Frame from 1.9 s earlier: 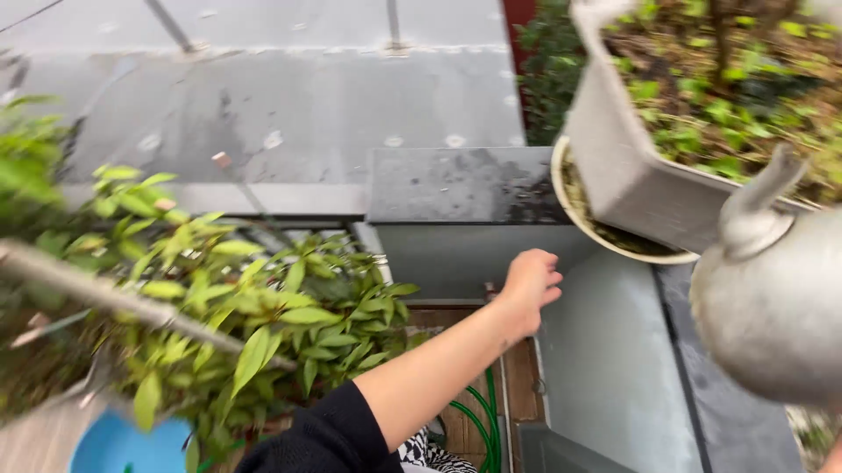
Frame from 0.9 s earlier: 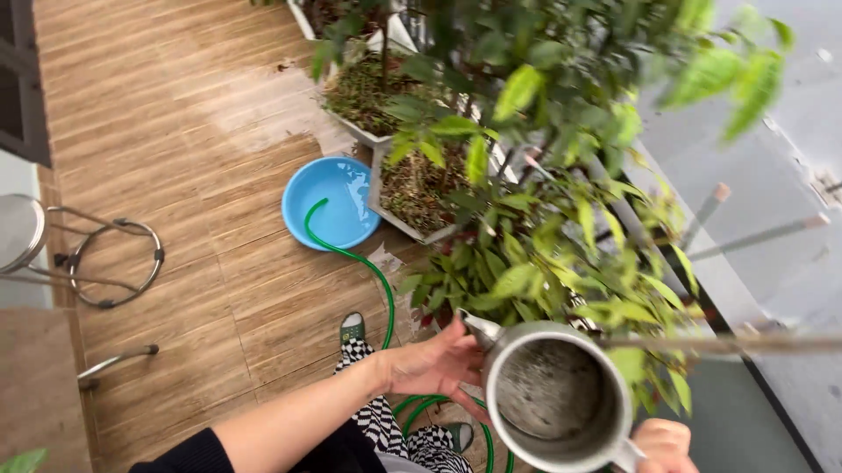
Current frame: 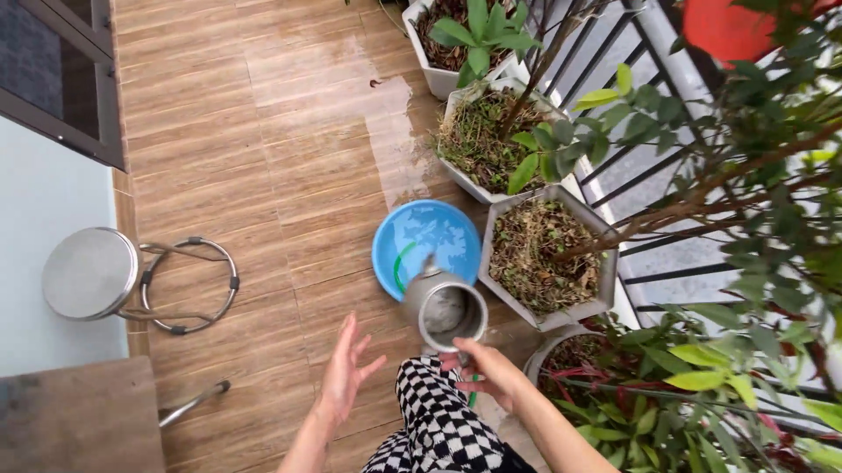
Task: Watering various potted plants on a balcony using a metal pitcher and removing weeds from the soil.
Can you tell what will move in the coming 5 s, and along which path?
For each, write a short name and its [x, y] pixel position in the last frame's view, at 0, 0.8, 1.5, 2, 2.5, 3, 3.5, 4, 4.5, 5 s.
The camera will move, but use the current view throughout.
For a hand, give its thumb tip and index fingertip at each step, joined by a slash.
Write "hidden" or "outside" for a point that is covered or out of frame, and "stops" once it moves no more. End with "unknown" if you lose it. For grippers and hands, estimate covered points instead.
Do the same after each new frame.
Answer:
metal pitcher with spout: [445, 310] [448, 243] [461, 249] [459, 260] [436, 237] [448, 256] [495, 447] outside hidden hidden
left hand: [350, 323]/[351, 312] [378, 217]/[384, 227] [380, 261]/[385, 265] [391, 261]/[393, 270] [388, 260]/[391, 267] [443, 249]/[429, 230] [486, 436]/[508, 396] outside unknown
right hand: [453, 341]/[442, 354] [440, 253]/[435, 261] [446, 264]/[454, 267] [439, 273]/[438, 282] [433, 249]/[426, 253] [439, 276]/[429, 287] outside outside unknown

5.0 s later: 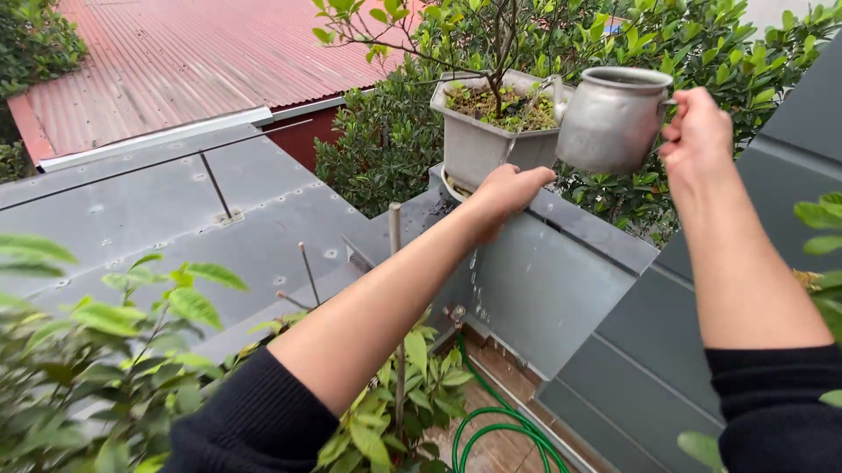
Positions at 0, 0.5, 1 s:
metal pitcher with spout: [613, 121] [620, 26] [612, 13]
left hand: [552, 174]/[526, 178] [587, 139]/[560, 144] [537, 141]/[536, 114]
right hand: [678, 100]/[686, 109] outside/[670, 1] outside

